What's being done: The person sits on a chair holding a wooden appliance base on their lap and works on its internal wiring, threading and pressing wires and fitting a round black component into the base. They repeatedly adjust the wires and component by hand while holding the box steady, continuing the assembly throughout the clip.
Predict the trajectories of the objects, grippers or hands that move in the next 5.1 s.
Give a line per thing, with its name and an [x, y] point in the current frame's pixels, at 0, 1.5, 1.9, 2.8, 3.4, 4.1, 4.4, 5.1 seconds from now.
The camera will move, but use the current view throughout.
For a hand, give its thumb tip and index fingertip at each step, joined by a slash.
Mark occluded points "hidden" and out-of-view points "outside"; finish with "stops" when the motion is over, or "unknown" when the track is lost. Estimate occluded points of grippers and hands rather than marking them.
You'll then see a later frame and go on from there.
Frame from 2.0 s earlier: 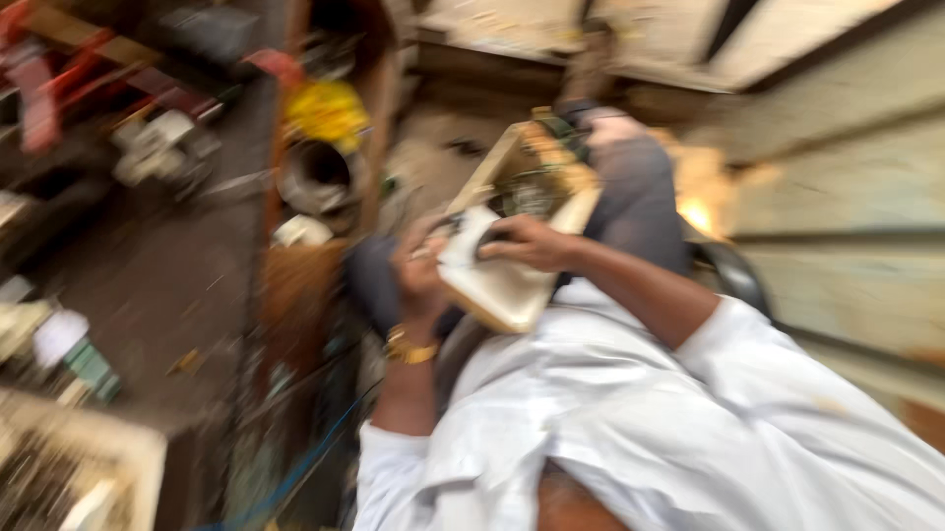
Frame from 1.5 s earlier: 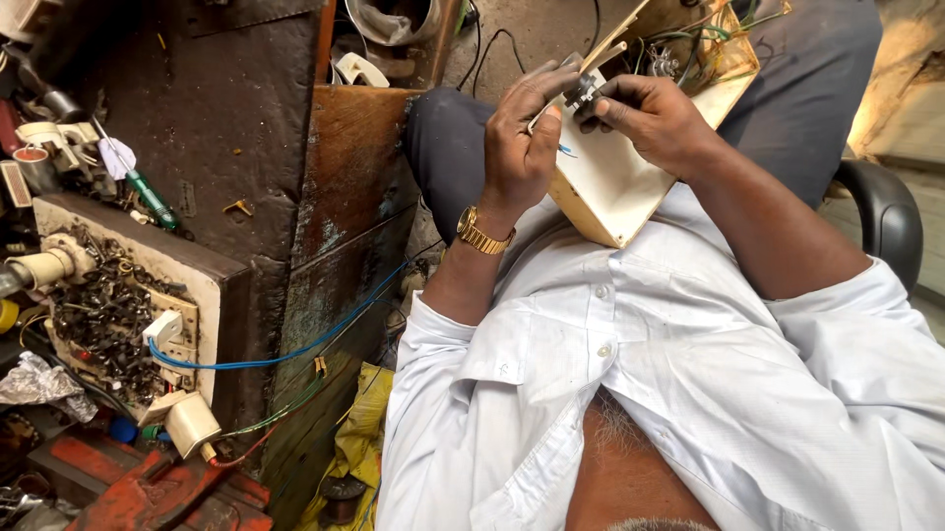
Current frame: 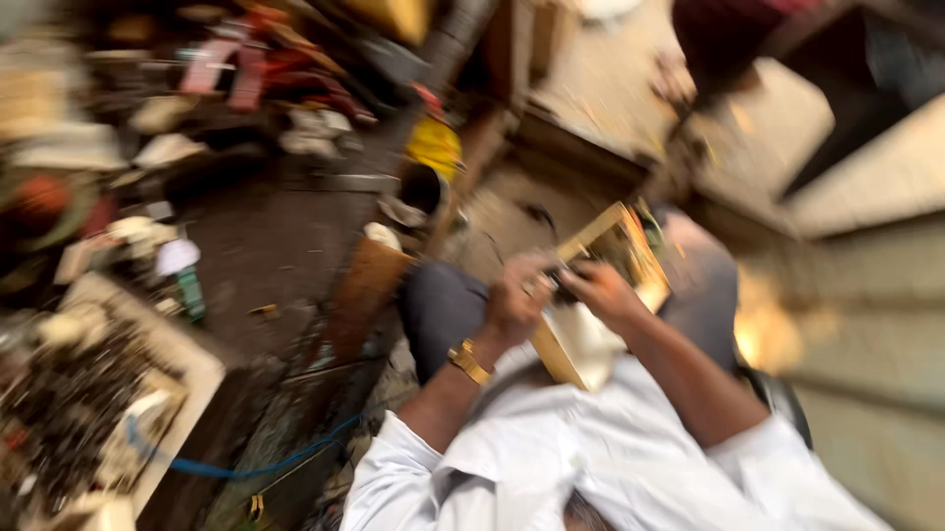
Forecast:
round black rotary switch: [563, 280] [554, 268] stops
left hand: [544, 277]/[553, 258] [534, 265]/[546, 248] stops
right hand: [563, 277]/[555, 285] [557, 267]/[549, 273] [552, 267]/[544, 274] [552, 266]/[544, 272] [547, 269]/[543, 261] [554, 263]/[545, 268] stops

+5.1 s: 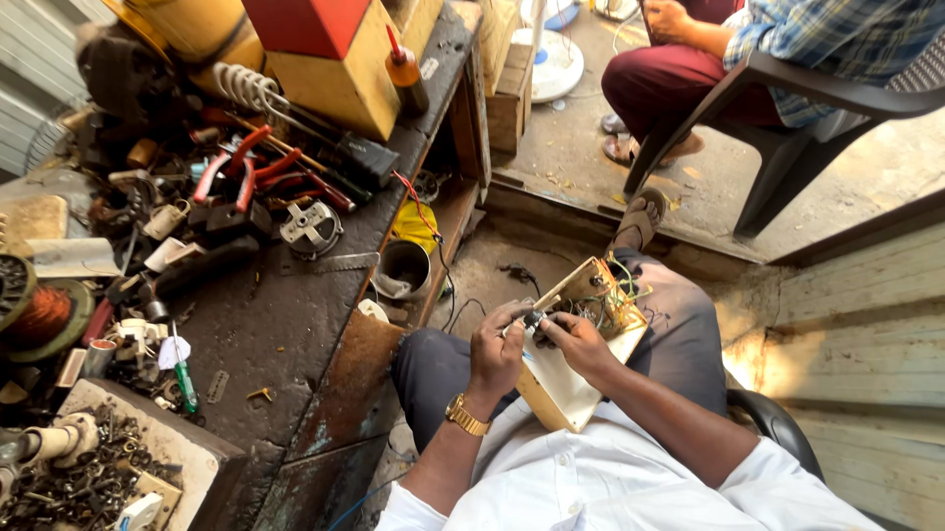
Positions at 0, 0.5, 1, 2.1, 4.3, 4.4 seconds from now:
cream box-shaped appliance base with wiring: [579, 344] [577, 344] [573, 341] [573, 342] [573, 286] [581, 300]
left hand: [517, 324]/[529, 308] [519, 326]/[530, 312] [514, 321]/[527, 306] [515, 321]/[528, 308] [519, 299]/[527, 294] [519, 303]/[527, 297]

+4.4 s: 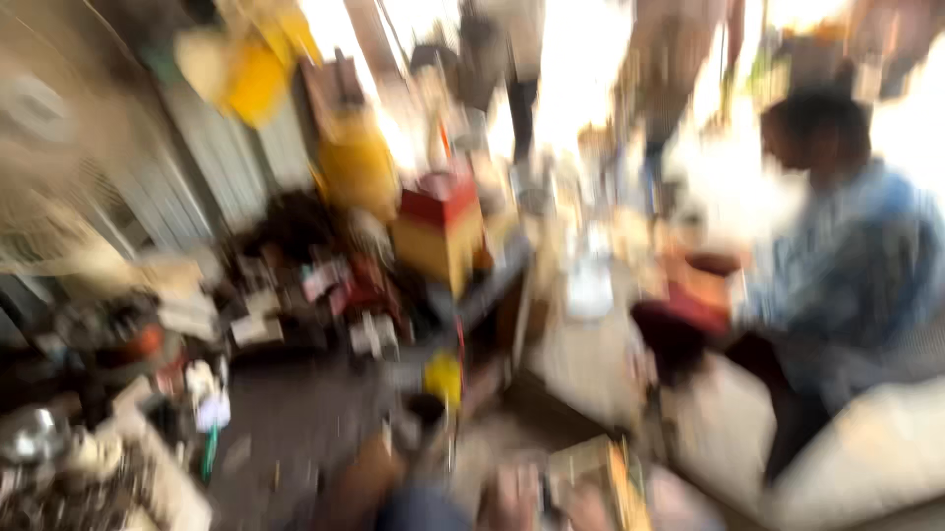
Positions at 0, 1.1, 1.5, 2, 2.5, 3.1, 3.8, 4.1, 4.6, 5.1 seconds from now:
cream box-shaped appliance base with wiring: [591, 490] outside outside outside outside outside outside outside outside outside
round black rotary switch: hidden outside outside outside outside outside [535, 520] [539, 518] [545, 519] [539, 512]
left hand: [530, 476]/[538, 474] [549, 427]/[549, 411] [556, 421]/[555, 408] [557, 407]/[561, 399] [570, 241]/[541, 185] [552, 519]/[549, 479] [551, 485]/[540, 467] [557, 476]/[540, 459] stops

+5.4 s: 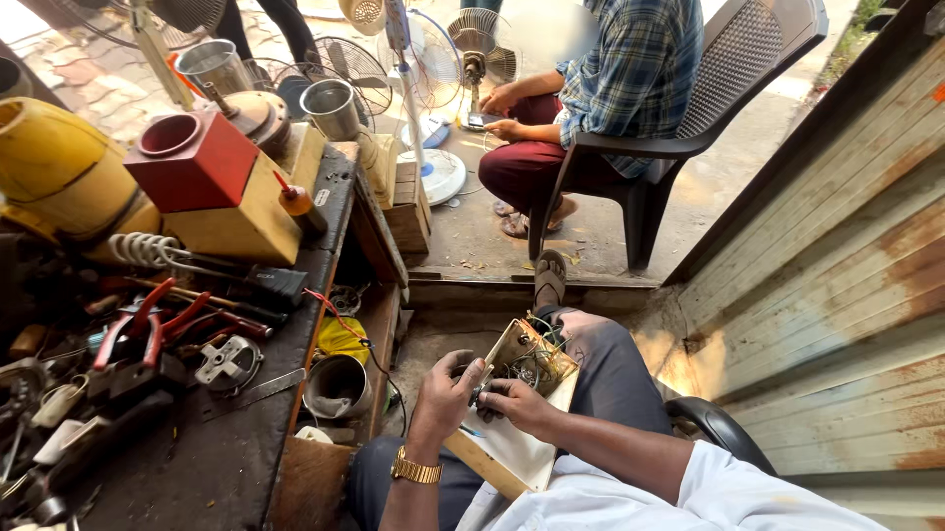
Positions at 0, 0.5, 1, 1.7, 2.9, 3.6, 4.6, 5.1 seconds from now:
cream box-shaped appliance base with wiring: [514, 406] [514, 409] [535, 430] [534, 485] [535, 465] [526, 412] [526, 413] [520, 416]
left hand: [479, 363]/[470, 355] [479, 363]/[473, 358] [548, 377]/[538, 309] [673, 352]/[710, 311] [602, 306]/[585, 240] [306, 86]/[233, 41] [485, 396]/[480, 375] [476, 399]/[476, 379]
right hand: [478, 394]/[474, 404] [480, 399]/[477, 408] [495, 414]/[487, 401] [491, 413]/[485, 405] [498, 421]/[495, 421] [497, 400]/[491, 405] [492, 405]/[484, 412] [484, 412]/[476, 417]

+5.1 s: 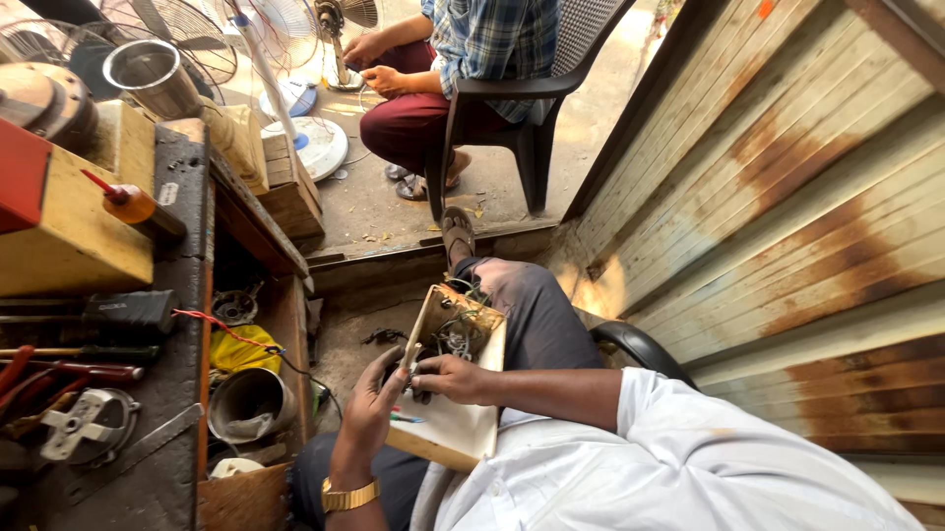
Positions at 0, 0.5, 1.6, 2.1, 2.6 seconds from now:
left hand: [400, 371]/[396, 351] [387, 384]/[386, 360] [390, 352]/[390, 336] [402, 352]/[398, 336] [407, 356]/[395, 331]
right hand: [411, 381]/[404, 387] [398, 390]/[392, 398] [390, 369]/[387, 383] [397, 365]/[394, 380] [397, 368]/[398, 380]

